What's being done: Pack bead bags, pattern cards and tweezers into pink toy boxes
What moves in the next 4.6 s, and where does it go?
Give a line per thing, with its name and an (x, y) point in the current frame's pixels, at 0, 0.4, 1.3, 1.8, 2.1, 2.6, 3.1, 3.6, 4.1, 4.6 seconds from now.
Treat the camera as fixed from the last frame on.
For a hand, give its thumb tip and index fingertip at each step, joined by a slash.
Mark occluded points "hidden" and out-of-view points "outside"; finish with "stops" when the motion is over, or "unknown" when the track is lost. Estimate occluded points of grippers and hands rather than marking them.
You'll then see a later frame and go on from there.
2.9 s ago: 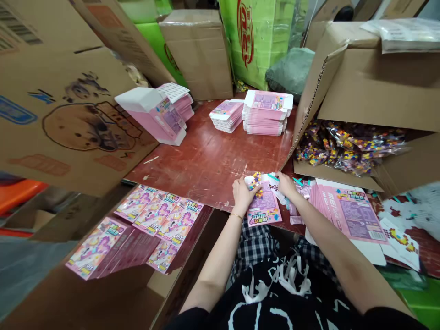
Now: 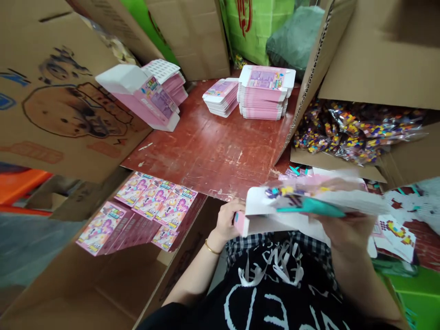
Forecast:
pink toy box: (265, 223) (273, 207) (272, 245) (262, 258) (263, 259) (241, 218) (210, 173) stops
pink toy box: (353, 207) (353, 207) (353, 207) (353, 207) (353, 207) (353, 207) (353, 207) (348, 220) (294, 223) (284, 245)
pattern card with teal tweezers: (309, 205) (304, 185) hidden hidden hidden hidden hidden hidden hidden hidden
left hand: (257, 224)/(248, 210) (269, 230)/(251, 204) (267, 228)/(258, 218) (261, 225)/(245, 212) (249, 211)/(250, 213) (233, 208)/(225, 196) (230, 168)/(215, 161) (336, 236)/(327, 197) (279, 205)/(266, 181) (268, 206)/(255, 196)
right hand: (315, 210)/(333, 194) (310, 186)/(321, 181) (273, 211)/(266, 198) (279, 223)/(284, 210) (276, 218)/(271, 213) (288, 208)/(291, 191) (376, 234)/(354, 222) (334, 184)/(352, 193) (317, 200)/(332, 184) (285, 212)/(284, 203)

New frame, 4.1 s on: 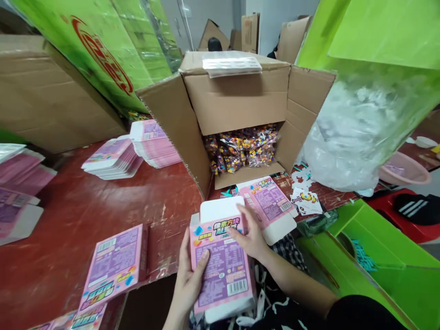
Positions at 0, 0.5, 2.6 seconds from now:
pink toy box: (221, 261) (227, 291) (192, 247)
left hand: (204, 252)/(190, 233) (203, 257)/(189, 255) (188, 233)/(161, 233)
right hand: (232, 225)/(241, 202) (212, 256)/(215, 243) (208, 179)/(209, 175)

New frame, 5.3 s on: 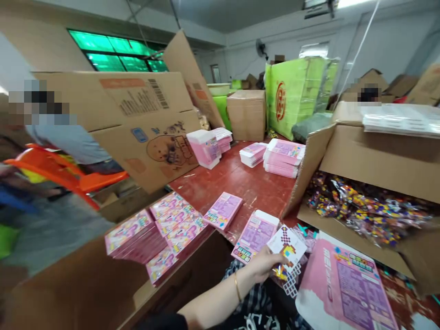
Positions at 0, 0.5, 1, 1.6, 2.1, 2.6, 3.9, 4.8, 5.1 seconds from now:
pink toy box: (255, 236) (255, 236) (255, 236) (255, 236) (255, 236) (260, 238) (263, 290) (256, 294) (256, 294)
bag of colored beads: (282, 272) (284, 266) (290, 268) hidden hidden hidden hidden hidden hidden
white pattern card: (287, 247) (279, 239) (284, 243) (272, 246) (268, 260) (282, 252) hidden hidden hidden
teal tweezers: hidden hidden hidden (273, 247) (264, 259) (277, 248) hidden hidden hidden
left hand: (293, 263)/(293, 254) (290, 256)/(288, 250) (295, 258)/(293, 255) (273, 252)/(277, 252) (265, 267)/(270, 259) (263, 234)/(254, 217) (265, 271)/(259, 263) (262, 268)/(255, 252) (258, 282)/(250, 264)

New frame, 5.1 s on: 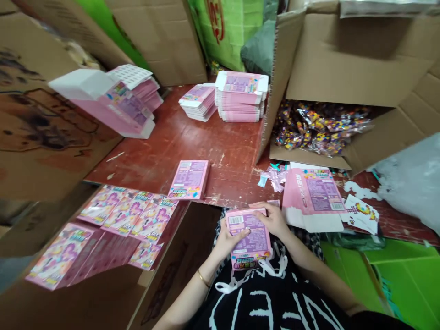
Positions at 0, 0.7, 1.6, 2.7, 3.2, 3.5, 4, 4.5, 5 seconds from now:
pink toy box: (248, 237) hidden (188, 173) stops
pink toy box: (318, 192) (320, 193) (260, 226) (256, 241) (258, 243) (237, 210) (247, 220) (242, 208) (242, 185)
right hand: (255, 209)/(252, 209) (311, 184)/(312, 171) (279, 196)/(291, 174) (258, 210)/(255, 206) (263, 204)/(261, 210) (267, 227)/(260, 204) (251, 180)/(253, 179) (248, 176)/(247, 175) (277, 139)/(284, 142)

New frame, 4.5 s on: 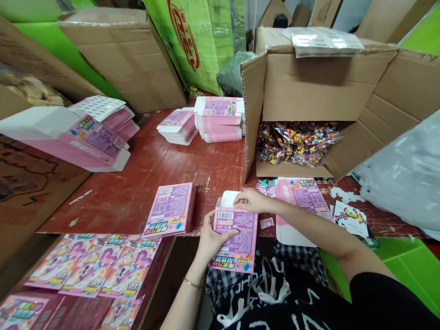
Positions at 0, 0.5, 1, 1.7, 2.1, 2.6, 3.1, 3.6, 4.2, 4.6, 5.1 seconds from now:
pink toy box: (234, 238) (230, 214) stops
bag of colored beads: hidden (271, 163) (261, 209) (265, 207) (259, 210) (251, 212) (248, 212) (249, 212) (267, 207) (270, 210) (275, 218)
white pattern card: hidden hidden (347, 211) (344, 189) (341, 191) (336, 195) (337, 194) (340, 195) (328, 196) (278, 207) (264, 208)
left hand: (235, 228)/(217, 213) (243, 205)/(237, 194) (268, 213)/(266, 210) (268, 213)/(263, 209) (260, 206)/(256, 204) (253, 209)/(251, 205) (251, 210)/(249, 206) (253, 209)/(251, 204) (272, 211)/(264, 200) (285, 220)/(274, 206) (273, 213)/(269, 204)
right hand: (237, 201)/(236, 200) (261, 159)/(268, 160) (333, 203)/(336, 198) (342, 194)/(350, 191) (342, 196)/(344, 189) (342, 198)/(340, 190) (342, 198)/(338, 191) (343, 198)/(342, 191) (326, 203)/(333, 182) (287, 201)/(285, 195) (315, 181)/(314, 182)

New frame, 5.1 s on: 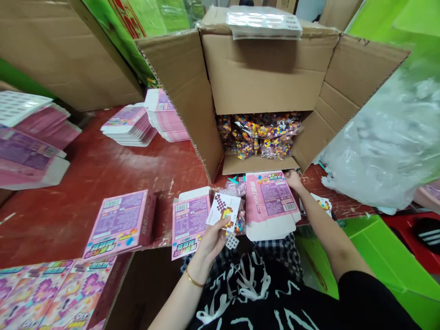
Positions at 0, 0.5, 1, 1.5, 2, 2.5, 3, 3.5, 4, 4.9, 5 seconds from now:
pink toy box: (190, 224) (190, 224) (190, 224) (190, 224) (192, 228) (192, 248) (201, 268) (200, 259) (210, 277) (213, 278) (213, 279)
bag of colored beads: (237, 220) hidden hidden hidden (217, 229) (195, 224) hidden hidden hidden hidden hidden
white pattern card: (224, 211) (229, 213) (222, 219) (199, 236) (216, 202) (196, 234) (189, 221) (183, 223) (191, 232) (204, 245) hidden
teal tweezers: hidden hidden (234, 222) (210, 220) (222, 215) (191, 248) (209, 217) (192, 223) (218, 240) hidden hidden
left hand: (232, 216)/(232, 205) (236, 221)/(234, 211) (226, 227)/(229, 218) (212, 244)/(211, 227) (196, 229)/(186, 219) (192, 267)/(173, 252) (198, 256)/(197, 241) (197, 250)/(193, 235) (205, 258)/(202, 252) (205, 263)/(200, 258) (206, 263)/(200, 258)

